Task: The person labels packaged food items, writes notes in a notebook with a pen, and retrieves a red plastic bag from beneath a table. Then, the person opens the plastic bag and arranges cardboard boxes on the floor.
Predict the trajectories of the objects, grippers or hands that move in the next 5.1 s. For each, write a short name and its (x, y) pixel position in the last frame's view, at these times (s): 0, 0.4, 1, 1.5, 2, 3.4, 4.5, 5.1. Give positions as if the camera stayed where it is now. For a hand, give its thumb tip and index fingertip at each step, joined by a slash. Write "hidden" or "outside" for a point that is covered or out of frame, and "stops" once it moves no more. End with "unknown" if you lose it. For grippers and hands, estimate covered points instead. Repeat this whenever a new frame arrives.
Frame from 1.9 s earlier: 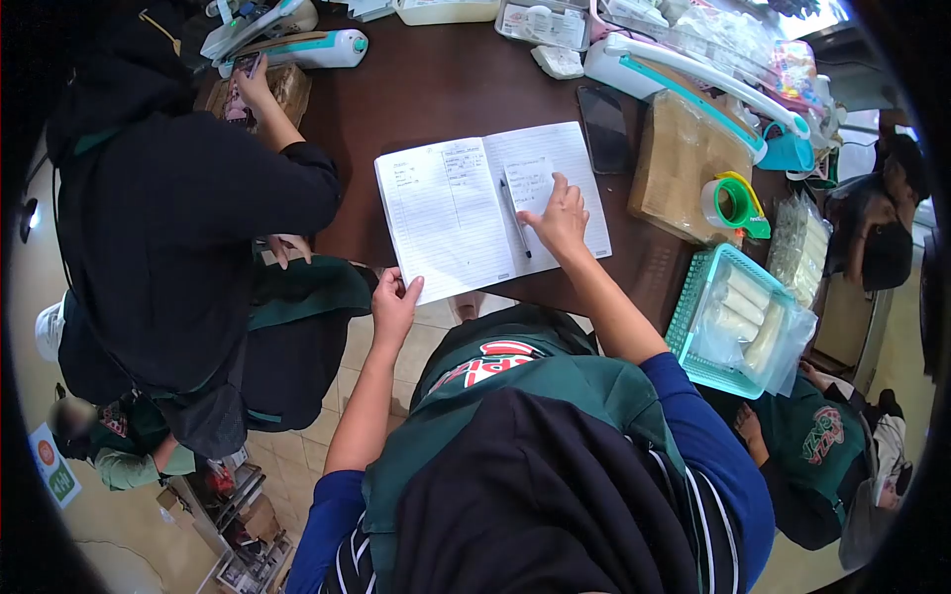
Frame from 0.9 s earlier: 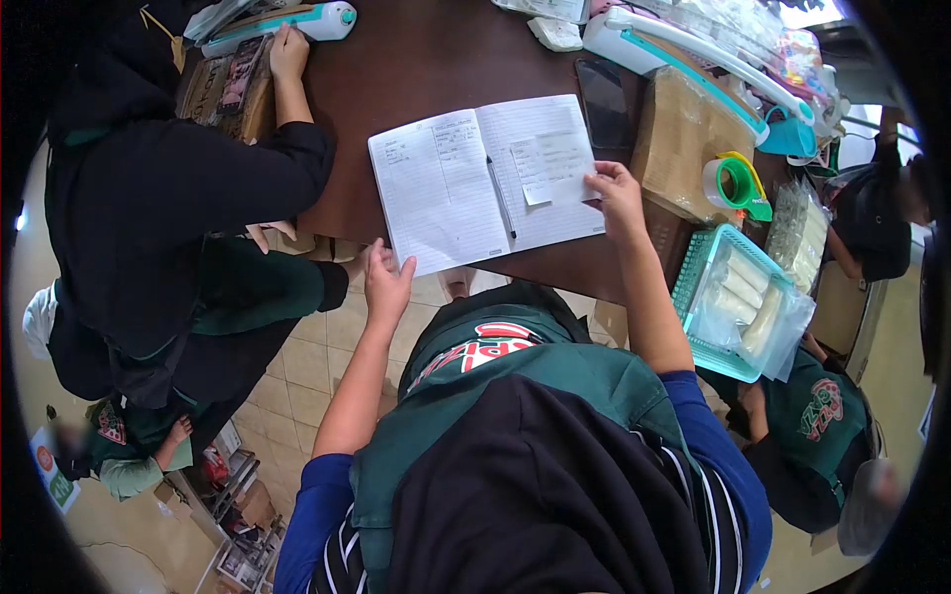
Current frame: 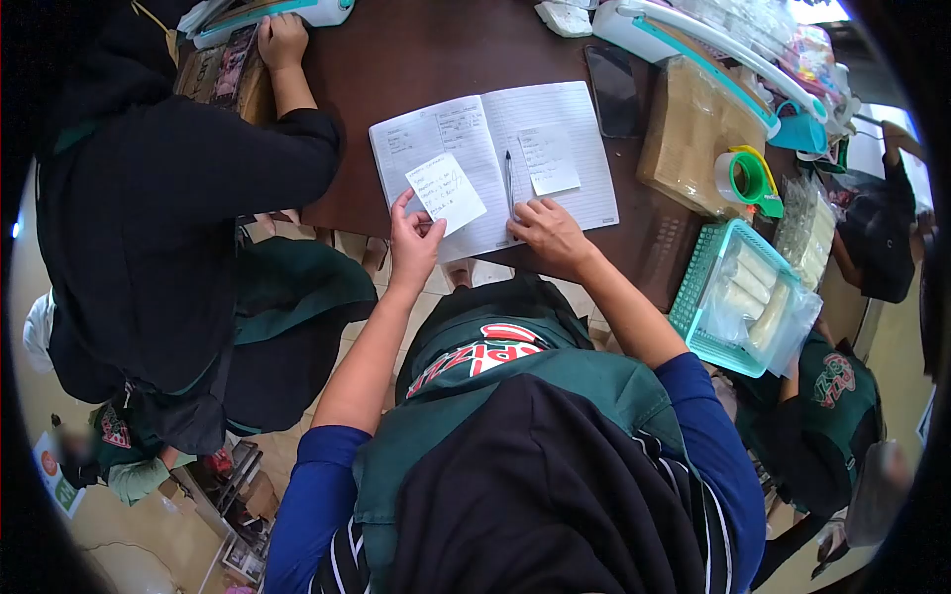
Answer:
ballpoint pen: (511, 186) (532, 219) (611, 195) (600, 196) (574, 215) (574, 218) (573, 220) (583, 218)
handwritten paper slip: (446, 193) (470, 166) (502, 145) (500, 141) (499, 141) hidden hidden hidden
left hand: (445, 219)/(414, 189) (463, 191)/(437, 158) (523, 229)/(534, 193) stops
right hand: (524, 236)/(516, 227) (531, 245)/(522, 235) (619, 174)/(632, 162) (586, 177)/(587, 179) (549, 186)/(559, 198) (557, 189)/(563, 203) (563, 188)/(565, 202) (569, 188)/(574, 204)

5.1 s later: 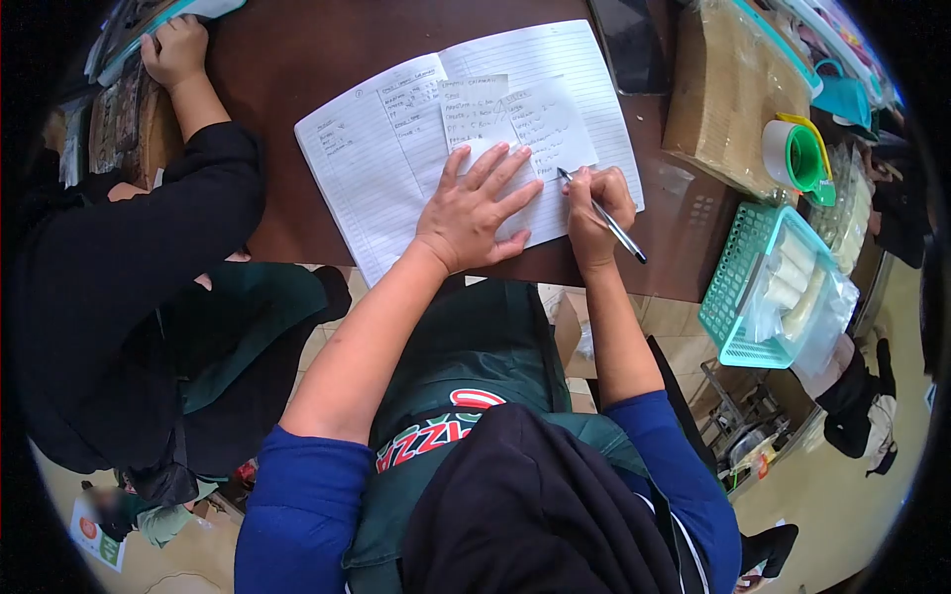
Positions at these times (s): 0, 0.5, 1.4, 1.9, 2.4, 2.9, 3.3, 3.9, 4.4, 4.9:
ballpoint pen: (602, 214) (602, 215) (591, 222) (623, 211) (623, 213) (596, 220) (593, 222) (589, 145) (558, 158) (623, 203)
handwritten paper slip: hidden (475, 112) (475, 116) (475, 118) (473, 119) (470, 116) (471, 115) (471, 120) (467, 108) (449, 156)
handwritten paper slip: (553, 129) (553, 129) (553, 129) (553, 129) (553, 129) (553, 129) (553, 129) (544, 135) (537, 124) (478, 150)
right hand: (580, 172)/(588, 196) (580, 172)/(589, 194) (566, 178)/(578, 200) (603, 166)/(603, 186) (590, 173)/(596, 188) (566, 181)/(582, 201) (565, 181)/(581, 204) (574, 150)/(603, 128) (541, 174)/(591, 139) (504, 167)/(540, 113)

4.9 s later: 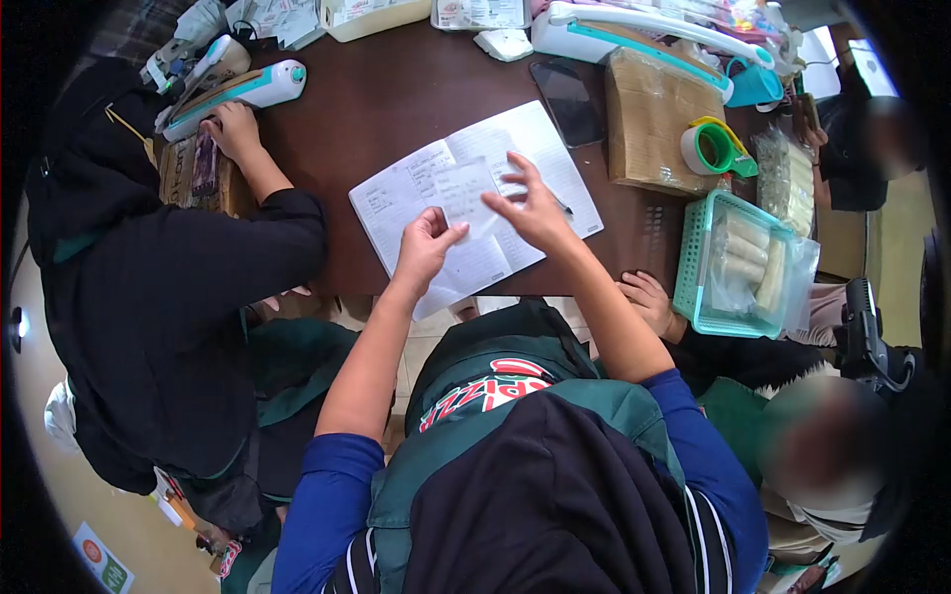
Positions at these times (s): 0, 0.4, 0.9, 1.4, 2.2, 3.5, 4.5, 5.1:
red plaid notebook: (475, 206) (475, 206) (472, 205) (473, 208) (473, 207) (468, 197) (482, 194) (514, 181)
ballpoint pen: (562, 205) (561, 152) (560, 150) (533, 165) (490, 180) (480, 199) (480, 199) hidden
handwritten paper slip: (475, 195) (525, 189) (525, 189) (525, 189) (494, 195) (502, 186) (502, 186) hidden
left hand: (466, 224)/(462, 219) (445, 247)/(431, 244) (404, 289)/(390, 295) (409, 283)/(409, 279) (425, 277)/(413, 264) (414, 265)/(402, 251) (426, 262)/(415, 246) (511, 263)/(497, 218)
right hand: (490, 198)/(508, 166) (574, 173)/(566, 184) (577, 159)/(580, 149) (545, 194)/(556, 186) (514, 202)/(512, 197) (588, 182)/(588, 167) (727, 69)/(724, 68) (624, 204)/(614, 200)

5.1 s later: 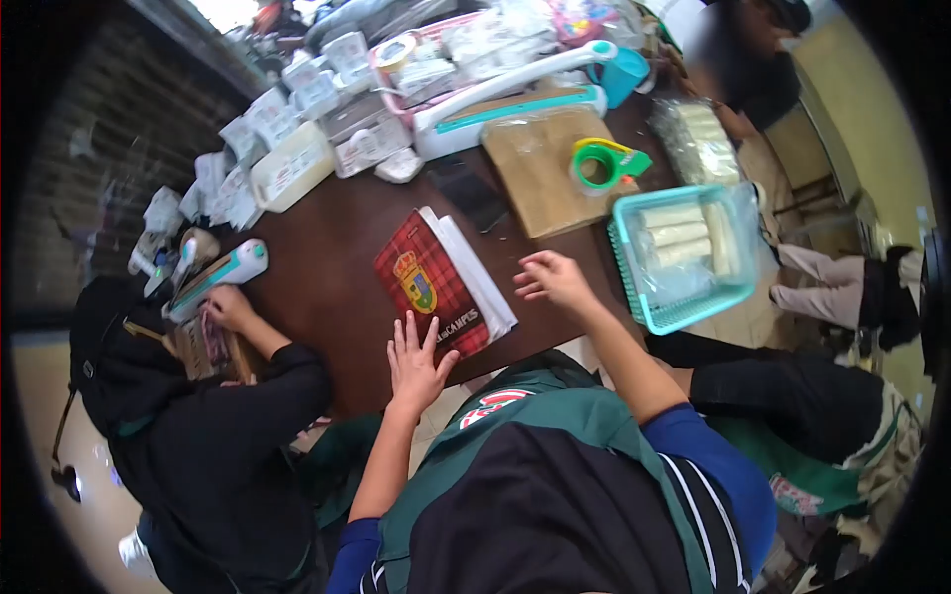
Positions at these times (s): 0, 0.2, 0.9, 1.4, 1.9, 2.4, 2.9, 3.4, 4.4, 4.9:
left hand: (455, 352)/(433, 321) (471, 352)/(454, 314) (459, 405)/(420, 386) (521, 461)/(515, 456) (546, 517)/(542, 509) (475, 483)/(464, 474) (514, 293)/(492, 267) (501, 218)/(481, 197) (503, 213)/(488, 188) (488, 234)/(450, 190)
right hand: (528, 264)/(522, 263) (501, 287)/(500, 269) (450, 216)/(458, 159) (431, 187)/(402, 163) (465, 264)/(455, 248) (581, 320)/(589, 316) (679, 263)/(683, 270) (658, 270)/(663, 273) (661, 334)/(663, 338) (652, 300)/(656, 305)

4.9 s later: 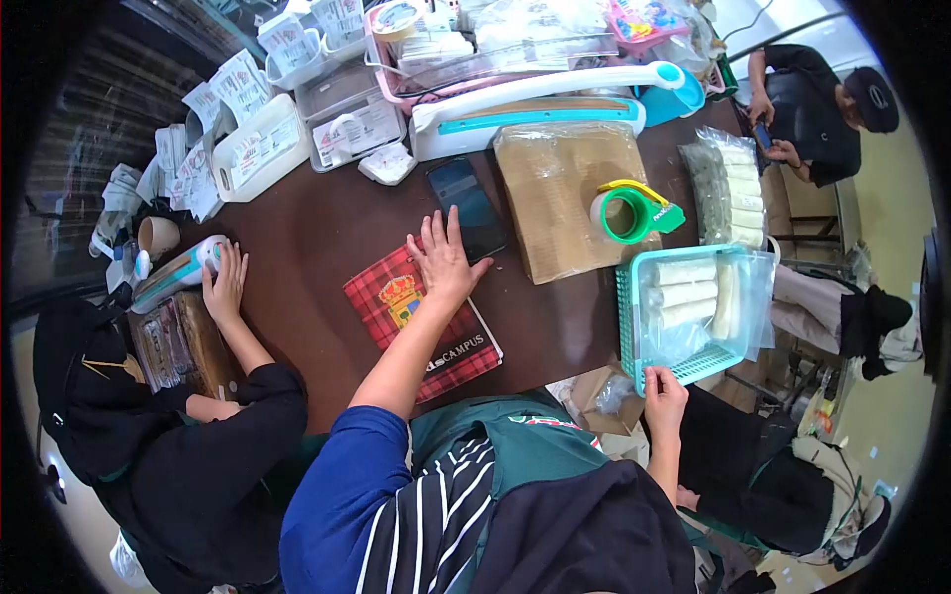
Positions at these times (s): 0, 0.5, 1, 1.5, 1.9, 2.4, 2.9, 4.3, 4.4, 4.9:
food roll in clear plastic bag: (685, 318) (685, 318) (685, 318) (685, 318) hidden hidden hidden (647, 536) (645, 542) (647, 546)
left hand: (487, 262)/(450, 207) (478, 264)/(445, 210) (575, 330)/(590, 281) (653, 365)/(695, 340) (671, 352)/(691, 345) (679, 412)/(694, 403) (669, 436)/(681, 424) (692, 551)/(688, 540) (681, 563)/(692, 548) (687, 579)/(677, 569)
right hand: (649, 370)/(652, 374) (632, 346)/(635, 351) (713, 381)/(715, 383) (690, 413)/(679, 415) (645, 508)/(634, 506) (620, 535)/(611, 529) (671, 537)/(688, 525) outside outside outside

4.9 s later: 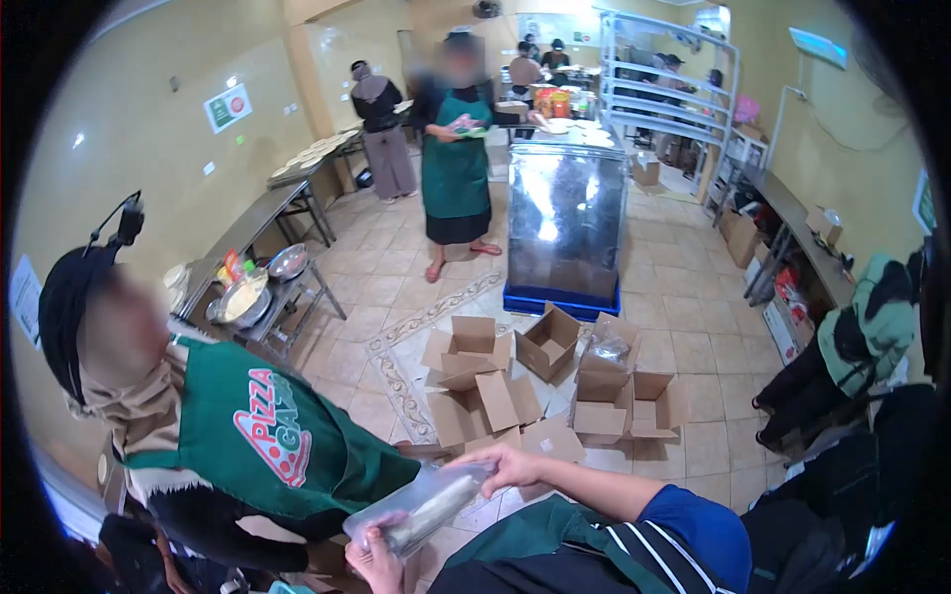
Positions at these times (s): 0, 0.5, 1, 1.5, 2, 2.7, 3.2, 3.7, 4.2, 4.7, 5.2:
food roll in clear plastic bag: (423, 509) (420, 521) (374, 574) outside outside outside outside outside hidden hidden hidden
left hand: (367, 526)/(384, 518) (378, 539)/(383, 532) outside/(348, 592) outside outside outside outside outside (565, 554)/(571, 546) (559, 528)/(548, 519) (620, 453)/(608, 450)
right hand: (471, 486)/(457, 482) (451, 493)/(452, 494) (368, 569)/(381, 556) outside outside outside outside outside unknown

